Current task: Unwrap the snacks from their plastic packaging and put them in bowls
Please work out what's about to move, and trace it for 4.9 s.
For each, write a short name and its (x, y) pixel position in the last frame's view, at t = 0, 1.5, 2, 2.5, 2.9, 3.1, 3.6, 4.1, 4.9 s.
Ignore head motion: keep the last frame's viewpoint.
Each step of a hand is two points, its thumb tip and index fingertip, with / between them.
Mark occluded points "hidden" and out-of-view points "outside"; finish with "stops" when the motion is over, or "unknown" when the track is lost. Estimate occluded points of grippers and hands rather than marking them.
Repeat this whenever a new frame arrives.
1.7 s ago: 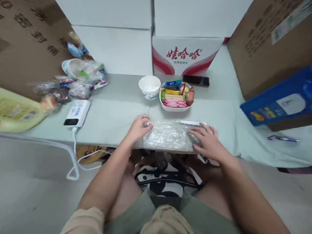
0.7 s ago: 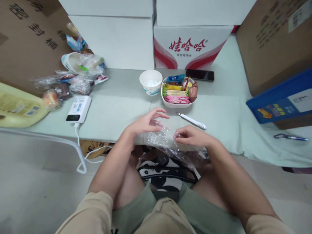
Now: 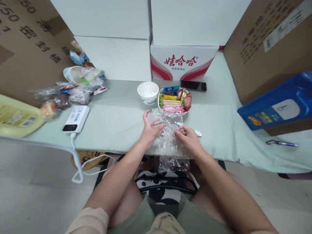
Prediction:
clear plastic wrap sheet: (170, 138) (162, 144) (175, 143) (166, 142) (170, 137) (170, 140) (164, 138) (165, 133) (168, 132)
left hand: (166, 125)/(151, 112) (157, 123)/(153, 122) (168, 131)/(171, 131) (163, 127)/(165, 125) (164, 130)/(164, 126) (159, 131)/(160, 133) (153, 129)/(161, 128) (157, 127)/(156, 126) (162, 130)/(163, 127)
right hand: (173, 131)/(177, 132) (169, 134)/(170, 137) (180, 129)/(180, 130) (175, 132)/(173, 132) (177, 134)/(174, 128) (181, 132)/(177, 133) (178, 138)/(173, 142) (176, 132)/(179, 120) (175, 128)/(179, 129)

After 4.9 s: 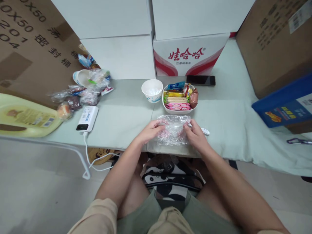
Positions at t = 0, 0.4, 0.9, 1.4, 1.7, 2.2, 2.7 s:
left hand: (167, 127)/(168, 125) (165, 130)/(167, 120) (166, 126)/(168, 119) (164, 121)/(163, 121) (167, 129)/(165, 122) (166, 131)/(165, 122) (171, 135)/(169, 128)
right hand: (180, 126)/(184, 126) (183, 125)/(182, 120) (183, 126)/(180, 124) (176, 132)/(174, 126) (180, 128)/(178, 123) (179, 131)/(182, 124) (186, 126)/(189, 117)

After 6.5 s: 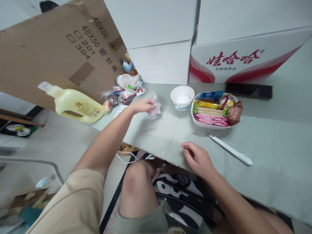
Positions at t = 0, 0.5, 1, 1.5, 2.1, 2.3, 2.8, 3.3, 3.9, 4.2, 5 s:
clear plastic snack wrapping: (155, 109) (154, 106) (155, 106) (155, 106) (157, 108) (156, 106) (191, 136) (195, 137) (175, 128) (187, 130) (197, 145)
silver snack packet: (155, 112) (155, 107) (155, 107) (155, 107) (157, 108) (156, 106) (193, 136) (195, 136) (176, 126) (187, 129) (196, 141)
white utility knife: (231, 150) (231, 150) (231, 150) (231, 150) (231, 150) (231, 150) (231, 150) (231, 150) (227, 144) (202, 142) (224, 141)
left hand: (154, 108)/(154, 110) (151, 103)/(150, 99) unknown
right hand: (186, 150)/(181, 148) (184, 149)/(179, 147) (184, 150)/(180, 149) (184, 150)/(179, 150) (184, 151)/(179, 152) (185, 150)/(180, 151) (200, 139)/(195, 132) (203, 140)/(203, 129) (230, 148)/(230, 143) (204, 145)/(197, 148) (229, 144)/(224, 139)

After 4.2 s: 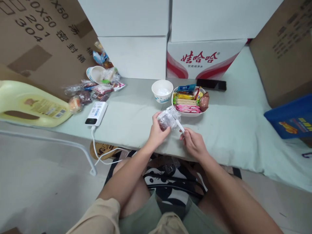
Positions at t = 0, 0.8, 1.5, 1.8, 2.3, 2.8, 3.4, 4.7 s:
clear plastic snack wrapping: (169, 118) (179, 129) (176, 130) (174, 127) (177, 130) (174, 138) (171, 143) (166, 130)
silver snack packet: (169, 118) (177, 128) (180, 132) (181, 130) (183, 132) (181, 132) (179, 132) (185, 96)
white utility knife: (182, 129) (199, 126) (202, 129) stops
left hand: (171, 128)/(161, 113) (174, 132)/(170, 122) (159, 123)/(158, 122) (162, 126)/(158, 116) (160, 120)/(157, 115) (149, 124)/(150, 127) (173, 142)/(166, 140) (158, 119)/(159, 122)
right hand: (184, 131)/(179, 135) (202, 128)/(199, 125) (206, 132)/(203, 130) (196, 135)/(192, 127) (195, 137)/(192, 129) (189, 140)/(186, 136) (183, 143)/(181, 138) (188, 114)/(187, 107)

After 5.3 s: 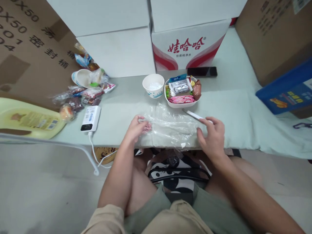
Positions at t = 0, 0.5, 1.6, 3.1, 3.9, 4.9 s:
clear plastic snack wrapping: (170, 129) (163, 128) (168, 129) (161, 135) (171, 133) (169, 127)
left hand: (150, 122)/(144, 119) (140, 127)/(136, 116) (141, 122)/(145, 118) (142, 122)/(139, 116) (160, 117)/(155, 113) (169, 125)/(167, 119)
right hand: (197, 132)/(194, 124) (184, 141)/(183, 143) (193, 127)/(191, 122) (185, 141)/(184, 140) (180, 123)/(178, 125) (178, 124)/(176, 122)

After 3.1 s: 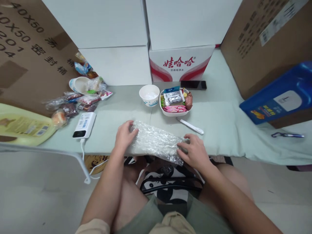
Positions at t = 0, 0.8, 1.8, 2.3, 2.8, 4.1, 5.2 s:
clear plastic snack wrapping: (157, 141) (166, 139) (164, 133) (169, 132) (169, 130) (165, 145) (172, 137)
left hand: (138, 128)/(135, 122) (155, 124)/(152, 119) (164, 131)/(163, 126) (161, 127)/(159, 126) (160, 124)/(159, 126) (161, 133)/(158, 122) (157, 129)/(157, 131)
right hand: (179, 147)/(179, 146) (174, 129)/(173, 131) (173, 131)/(171, 128) (179, 125)/(178, 128) (181, 128)/(181, 116) (175, 146)/(174, 138) (184, 128)/(182, 130)

